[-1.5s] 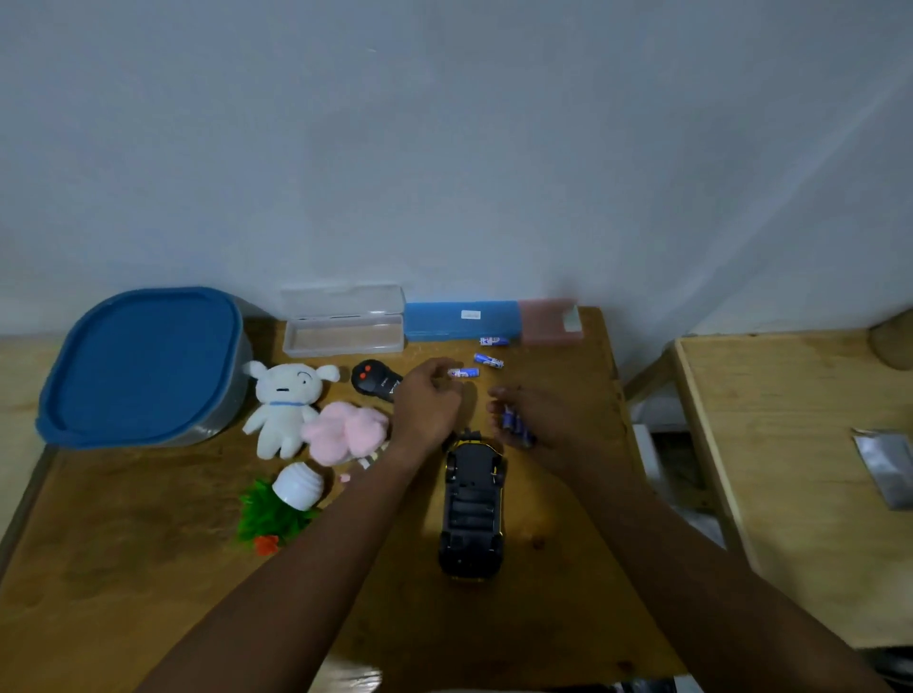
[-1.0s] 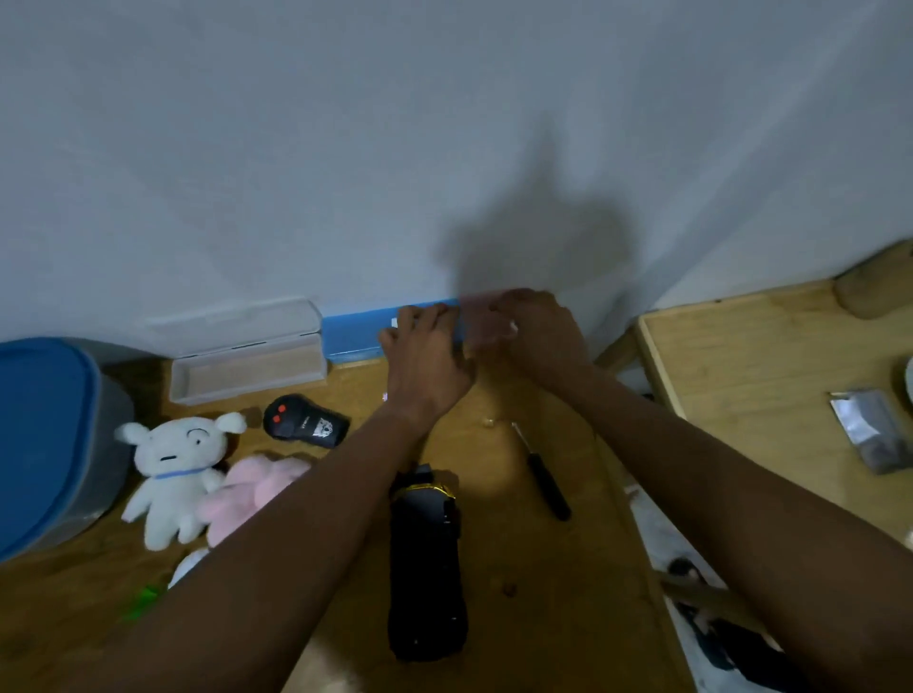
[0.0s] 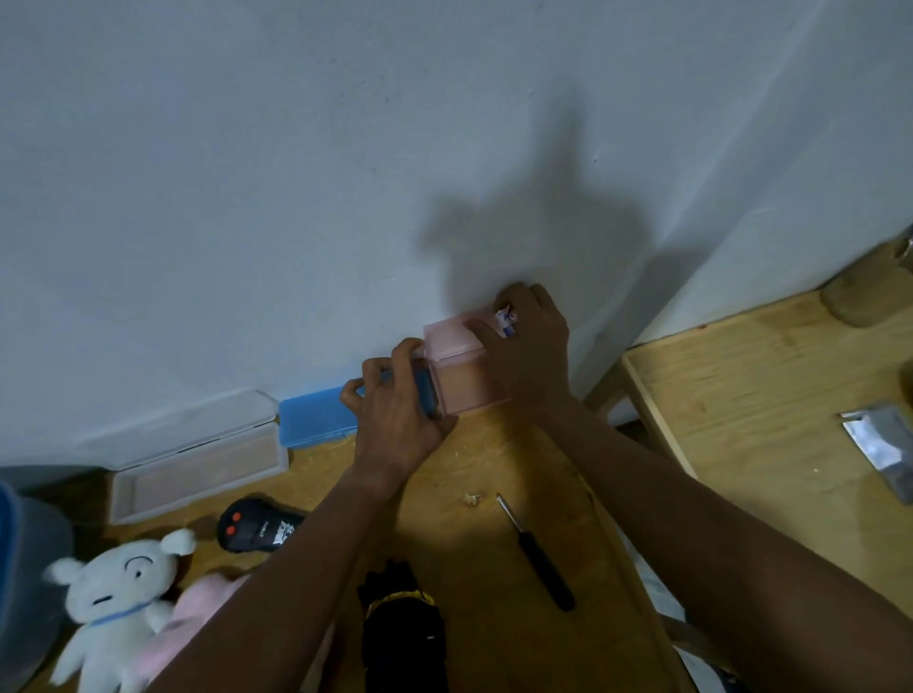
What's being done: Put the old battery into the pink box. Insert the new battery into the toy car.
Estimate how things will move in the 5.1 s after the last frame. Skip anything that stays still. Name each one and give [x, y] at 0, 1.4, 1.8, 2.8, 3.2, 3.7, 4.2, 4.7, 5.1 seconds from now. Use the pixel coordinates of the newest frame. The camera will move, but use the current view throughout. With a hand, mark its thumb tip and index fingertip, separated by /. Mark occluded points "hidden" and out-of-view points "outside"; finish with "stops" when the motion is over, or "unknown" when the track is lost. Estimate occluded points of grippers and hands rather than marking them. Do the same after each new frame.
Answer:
black and yellow toy car: [405, 650] [405, 650] [405, 650] [418, 684] [348, 627] [297, 578] [262, 606] [252, 623] [256, 601]
bunch of old batteries: [505, 321] [459, 386] stops
blue and white AA battery: [373, 485] [373, 485] [373, 485] [373, 485] [366, 486] [358, 488] [301, 553] [248, 691] [252, 689]
left hand: [459, 413]/[417, 342] [465, 427]/[445, 382] [456, 419]/[445, 387] outside/[380, 677] [291, 646]/[348, 630] [207, 593]/[288, 543] [151, 638]/[253, 574] [144, 670]/[257, 608] [159, 657]/[265, 580]
right hand: [481, 319]/[502, 319] [493, 402]/[491, 384] [501, 400]/[492, 387] [422, 636]/[421, 644] [353, 536]/[359, 548] [372, 482]/[348, 482] [310, 541]/[307, 530] [255, 681]/[252, 652] [261, 683]/[264, 642]

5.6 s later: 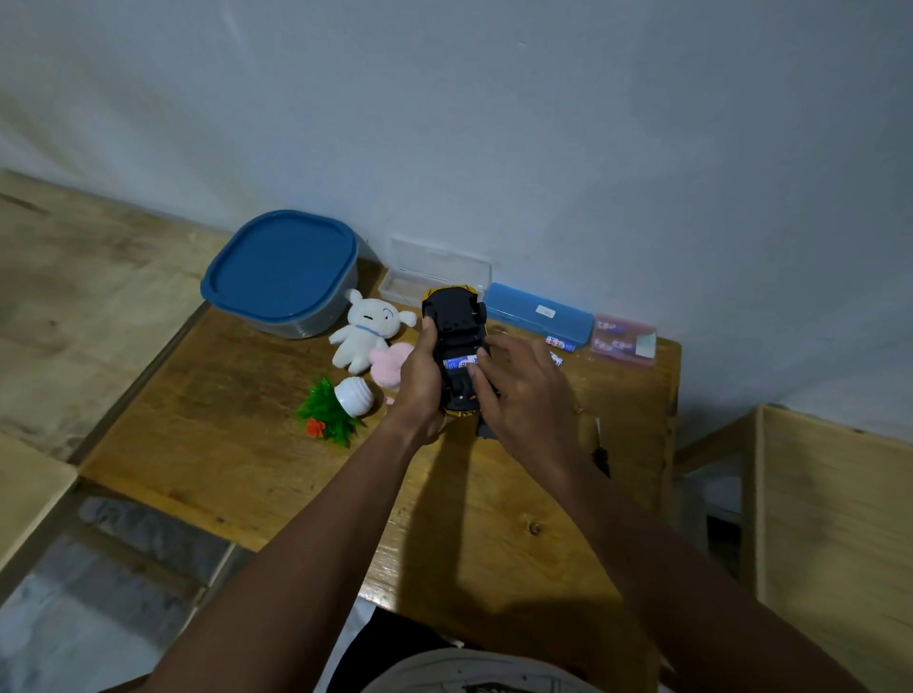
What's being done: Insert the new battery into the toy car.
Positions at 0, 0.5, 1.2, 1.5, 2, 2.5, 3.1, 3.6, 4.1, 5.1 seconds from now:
black and yellow toy car: [456, 350] [460, 360] [473, 372] [471, 373] [469, 378] [469, 378] [470, 368] [479, 377] [482, 378] [493, 393]
blue and white AA battery: [461, 361] [465, 368] [476, 380] [473, 382] [470, 391] [469, 391] [480, 392] [489, 394] [492, 394] [496, 400]
blue and white AA battery: [555, 357] [551, 356] [547, 354] [526, 346] [485, 377] [469, 382] [472, 393] [483, 386] [484, 385] [496, 387]
left hand: [430, 322]/[476, 334] [437, 329]/[475, 342] [452, 335]/[488, 354] [444, 336]/[486, 349] [437, 339]/[486, 349] [446, 349]/[490, 353] [442, 357]/[485, 359] [451, 361]/[494, 362] [451, 359]/[494, 357] [480, 369]/[503, 375]
right hand: [478, 362]/[484, 351] [533, 356]/[536, 342] [550, 359]/[560, 353] [526, 356]/[532, 348] [494, 377]/[489, 356] [475, 376]/[471, 354] [463, 393]/[474, 370] [462, 388]/[516, 345] [471, 391]/[492, 351] [555, 346]/[562, 336]

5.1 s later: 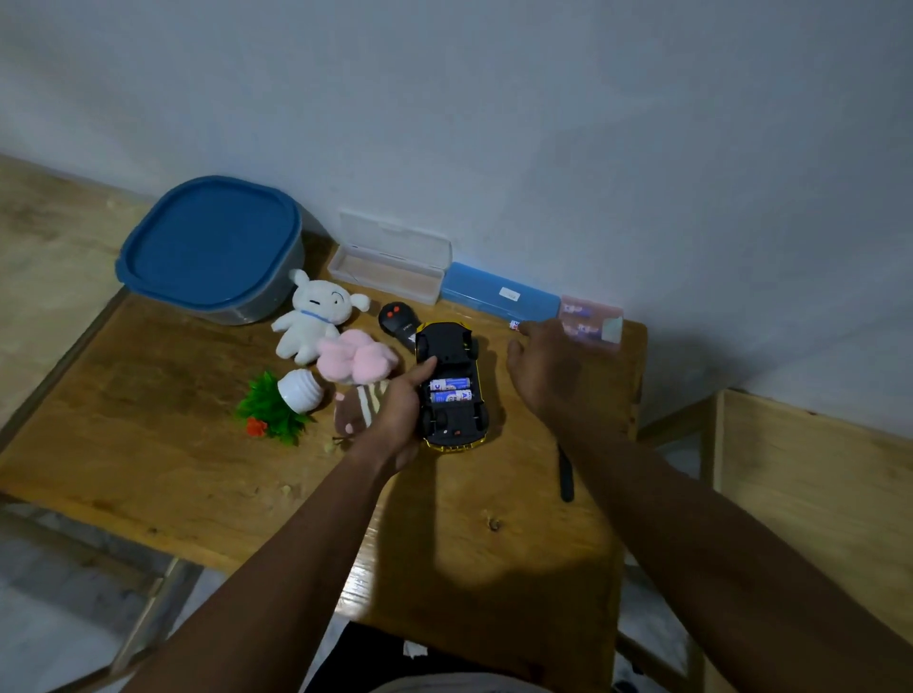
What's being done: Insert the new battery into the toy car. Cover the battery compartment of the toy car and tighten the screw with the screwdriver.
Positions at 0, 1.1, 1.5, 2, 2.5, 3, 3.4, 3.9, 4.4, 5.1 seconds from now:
black and yellow toy car: [451, 386] [440, 397] [436, 401] [427, 403] [416, 400] [420, 397] [419, 400] [421, 407] [414, 446] [400, 457]
blue and white AA battery: [452, 396] [441, 406] [436, 414] [428, 415] [414, 414] [420, 413] [419, 414] [422, 419] [415, 457] [401, 470]
blue and white AA battery: [451, 384] [446, 394] [444, 401] [434, 402] [416, 400] [423, 398] [424, 400] [421, 407] [415, 445] [400, 456]
blue and white AA battery: [518, 326] [462, 376] [442, 384] [428, 384] [421, 383] [419, 382] [419, 384] [422, 391] [413, 430] [399, 441]
left hand: [434, 364]/[460, 369] [433, 400]/[451, 380] [432, 403]/[446, 373] [422, 400]/[441, 379] [407, 381]/[433, 378] [411, 385]/[431, 371] [410, 387]/[425, 378] [408, 399]/[434, 389] [397, 424]/[432, 425] [376, 415]/[420, 418]
right hand: [516, 335]/[524, 323] [467, 381]/[474, 365] [456, 394]/[458, 373] [444, 391]/[448, 372] [436, 380]/[435, 361] [437, 382]/[442, 369] [435, 383]/[475, 362] [444, 385]/[461, 371] [495, 412]/[494, 404] [464, 431]/[463, 409]

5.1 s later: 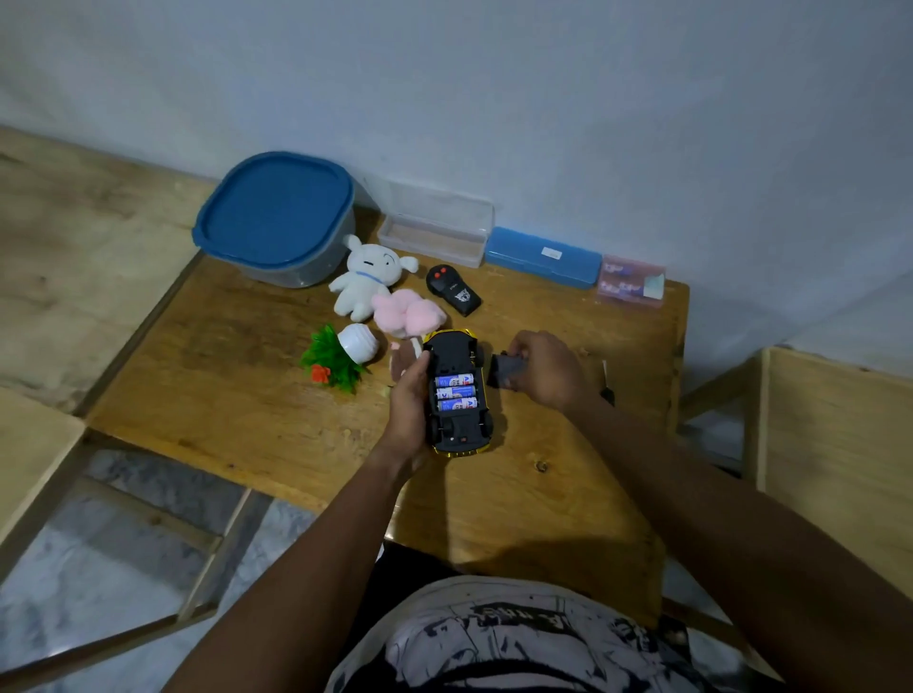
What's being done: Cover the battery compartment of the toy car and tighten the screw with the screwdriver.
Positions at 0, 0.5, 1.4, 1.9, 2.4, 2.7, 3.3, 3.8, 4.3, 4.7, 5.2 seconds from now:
black and yellow toy car: [455, 393] [474, 380] [479, 370] [479, 369] [484, 355] [491, 363] [489, 402] [524, 406] stops
blue and white AA battery: [456, 404] [473, 391] hidden hidden hidden hidden hidden hidden hidden hidden hidden
blue and white AA battery: [455, 391] [474, 380] hidden hidden hidden hidden hidden hidden hidden hidden hidden
black battery cover: [506, 372] [480, 354] [479, 367] [479, 369] [484, 357] [492, 364] [491, 401] [527, 404] stops
left hand: [432, 356]/[474, 356] [445, 333]/[491, 338] [445, 320]/[495, 333] [447, 318]/[494, 330] [472, 328]/[502, 329] [481, 337]/[500, 336] [485, 374]/[496, 377] [521, 378]/[528, 379] [520, 381]/[527, 382] stops
right hand: [510, 380]/[509, 360] [499, 345]/[488, 335] [492, 352]/[480, 345] [491, 354]/[479, 344] [491, 339]/[526, 288] [505, 347]/[508, 332] [567, 392]/[563, 382] [598, 401]/[596, 385] [600, 396]/[592, 395] stops

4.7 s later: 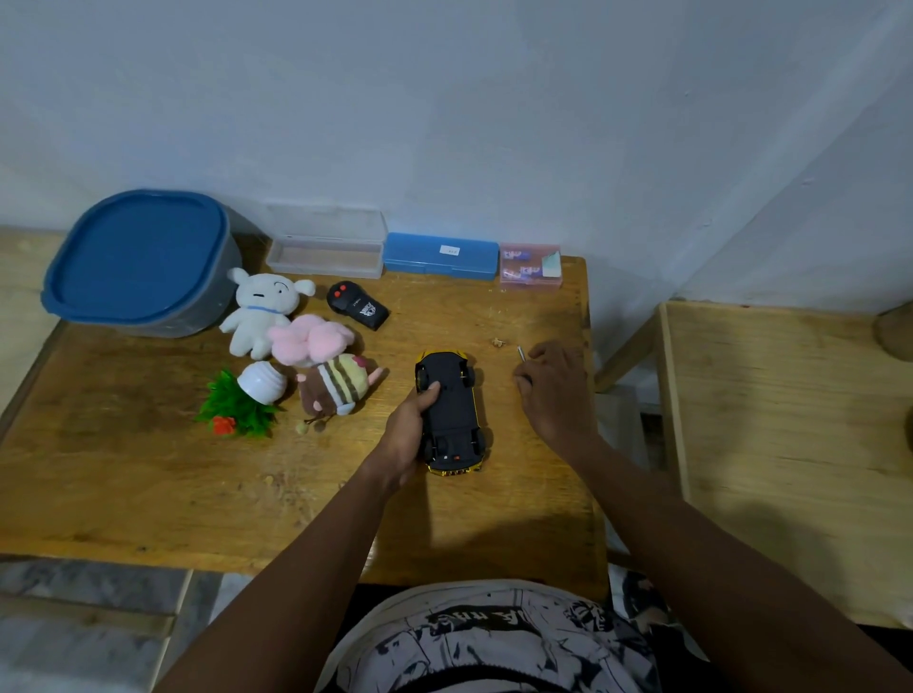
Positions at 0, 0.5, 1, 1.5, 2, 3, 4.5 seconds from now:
tiny metal screw: hidden hidden hidden hidden hidden [484, 369] [451, 386]
right hand: [522, 380]/[519, 382] [516, 382]/[514, 383] [514, 384]/[511, 381] [510, 385]/[509, 384] [508, 384]/[509, 384] [484, 374]/[484, 376] [455, 386]/[455, 382]

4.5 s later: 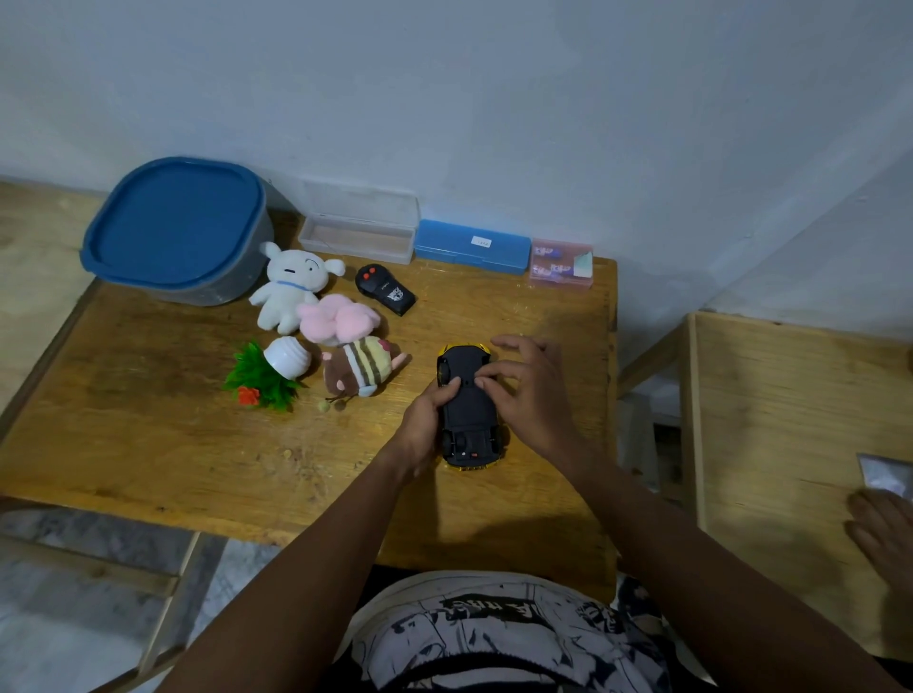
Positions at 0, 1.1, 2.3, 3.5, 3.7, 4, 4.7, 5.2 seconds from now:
black and yellow toy car: [468, 406] [462, 401] [422, 345] stops
black battery cover: [469, 404] [464, 398] [426, 344] stops
tiny metal screw: [475, 377] [461, 375] [427, 320] hidden hidden hidden hidden hidden
left hand: [460, 381]/[471, 376] [453, 376]/[474, 383] [420, 321]/[432, 326] [416, 319]/[428, 326] [414, 319]/[427, 322] [416, 319]/[425, 315] [416, 318]/[422, 302] [421, 317]/[426, 303]
right hand: [478, 378]/[479, 374] [533, 382]/[538, 358] [459, 330]/[457, 312] [460, 333]/[451, 312] [459, 331]/[454, 310] [460, 325]/[457, 315] [463, 334]/[468, 312] [466, 304]/[477, 318]

